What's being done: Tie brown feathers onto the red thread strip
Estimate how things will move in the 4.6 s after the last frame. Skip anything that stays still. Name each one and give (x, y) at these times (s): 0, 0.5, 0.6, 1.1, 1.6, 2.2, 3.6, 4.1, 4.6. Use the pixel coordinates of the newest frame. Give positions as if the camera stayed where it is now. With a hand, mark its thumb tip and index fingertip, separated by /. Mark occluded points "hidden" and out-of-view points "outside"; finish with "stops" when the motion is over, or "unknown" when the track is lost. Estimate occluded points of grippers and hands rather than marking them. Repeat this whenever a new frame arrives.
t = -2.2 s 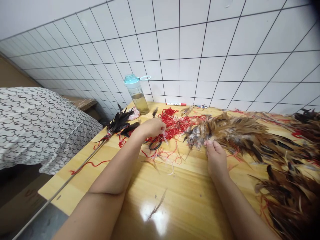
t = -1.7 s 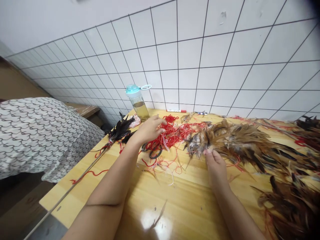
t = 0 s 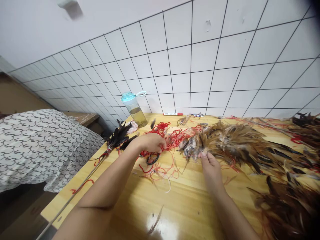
tangled pile of red thread: (166, 137) (166, 141) (168, 140) (174, 139) (174, 139) (174, 139) (174, 139) (163, 142) (161, 151)
left hand: (160, 149)/(164, 149) (177, 135)/(178, 131) (177, 135)/(179, 132) (181, 124)/(185, 121) (182, 120)/(181, 118) (175, 115)/(176, 113) (172, 117)/(173, 118) (178, 130)/(177, 127) (164, 144)/(168, 142)

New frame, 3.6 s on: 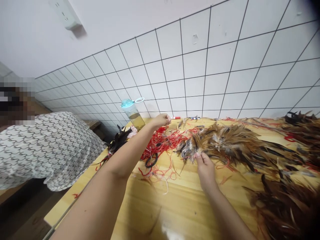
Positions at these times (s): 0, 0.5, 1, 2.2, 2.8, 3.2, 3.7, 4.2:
small bunch of brown feathers: (198, 143) (198, 142) (198, 143) (198, 143) (198, 142) (193, 145) (192, 145) (191, 148)
short piece of red thread: hidden hidden hidden (176, 129) (179, 136) (186, 148) (182, 149) (191, 160)
tangled pile of red thread: (162, 141) (159, 143) (154, 149) (150, 146) stops
left hand: (169, 121)/(170, 122) (175, 133)/(175, 130) (161, 147)/(165, 145) (171, 126)/(170, 127) (174, 136)/(172, 135) (180, 145)/(178, 145) (175, 149)/(174, 151) (182, 166)/(183, 170)
right hand: (197, 152)/(194, 158) (196, 152)/(194, 158) (196, 152)/(194, 158) (197, 152)/(194, 158) (197, 153)/(196, 159) (192, 156)/(196, 161) (191, 154)/(192, 161) (197, 158)/(194, 161)

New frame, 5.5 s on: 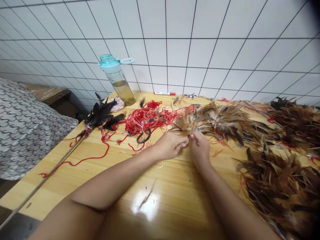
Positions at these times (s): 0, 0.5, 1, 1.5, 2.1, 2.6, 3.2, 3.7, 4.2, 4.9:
small bunch of brown feathers: (187, 123) (175, 139) (182, 127) (186, 125) (184, 125) stops
short piece of red thread: (190, 136) (177, 141) (184, 136) (186, 139) (183, 138) (183, 138) (180, 140) (185, 136) (181, 133) (179, 135)
left hand: (185, 143)/(184, 147) (177, 134)/(176, 139) (178, 135)/(182, 136) (185, 140)/(183, 142) (184, 135)/(183, 135) (180, 136)/(185, 137) (179, 138)/(183, 140) (184, 136)/(182, 135) (182, 135)/(181, 131) (185, 135)/(183, 134)
right hand: (191, 135)/(188, 141) (179, 144)/(176, 148) (185, 134)/(187, 141) (183, 137)/(186, 138) (182, 139)/(184, 142) (182, 141)/(185, 143) (180, 139)/(185, 147) (181, 136)/(183, 146) (183, 133)/(184, 144) (184, 133)/(184, 142)

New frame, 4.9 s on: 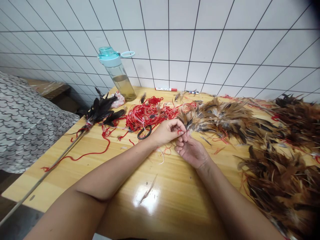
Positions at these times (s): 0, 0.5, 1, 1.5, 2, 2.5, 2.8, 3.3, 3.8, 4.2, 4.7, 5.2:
small bunch of brown feathers: (185, 121) (185, 122) (187, 122) (186, 125) (186, 125) (187, 125) (187, 125) (188, 124) (189, 123) (189, 122) (188, 122) (186, 133)
left hand: (186, 132)/(184, 131) (182, 130)/(186, 131) (181, 131)/(186, 133) (179, 128)/(180, 129) (178, 130)/(181, 133) (178, 132)/(181, 134) (178, 132)/(181, 135) (178, 131)/(180, 132) (178, 130)/(176, 131) (182, 129)/(179, 129) (179, 127)/(178, 128) (182, 128)/(179, 128)
right hand: (185, 130)/(186, 139) (180, 133)/(182, 139) (182, 132)/(181, 140) (180, 131)/(180, 137) (183, 134)/(181, 132) (185, 134)/(182, 136) (185, 135)/(183, 137) (186, 135)/(184, 137) (189, 135)/(187, 138) (186, 136)/(185, 138) (185, 133)/(183, 129) (187, 137)/(183, 141)

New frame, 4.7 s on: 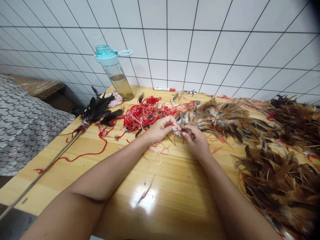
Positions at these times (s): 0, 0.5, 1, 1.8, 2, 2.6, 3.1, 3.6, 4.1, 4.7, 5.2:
small bunch of brown feathers: (186, 122) (184, 132) (185, 126) (186, 125) (187, 125) (181, 125) (180, 120) stops
left hand: (177, 127)/(177, 128) (180, 128)/(177, 128) (183, 132)/(179, 134) (183, 133)/(179, 134) (184, 132)/(180, 132) (187, 136)/(182, 138) (183, 129)/(177, 130) stops
right hand: (183, 133)/(181, 129) (185, 137)/(181, 141) (189, 137)/(184, 139) (190, 136)/(187, 138) (190, 135)/(188, 139) (187, 135)/(185, 139) (181, 135)/(180, 136) stops

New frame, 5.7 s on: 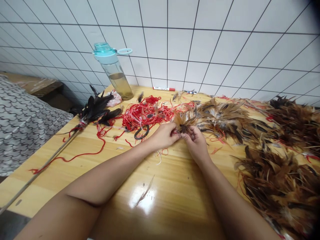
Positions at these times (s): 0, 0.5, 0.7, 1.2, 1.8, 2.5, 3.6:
small bunch of brown feathers: (183, 123) (190, 124) (195, 123) (186, 124) (189, 123) (182, 124) (181, 125)
short piece of red thread: (181, 134) (180, 136) (183, 140) (184, 143) (187, 140) hidden hidden
left hand: (181, 135)/(176, 136) (181, 138)/(181, 137) (178, 136)/(182, 135) (186, 139)/(180, 140) (183, 140)/(183, 135) (177, 133)/(180, 130) (176, 134)/(179, 132)
right hand: (182, 133)/(184, 130) (189, 129)/(188, 131) (194, 126)/(193, 127) (187, 130)/(188, 134) (186, 130)/(190, 134) outside outside

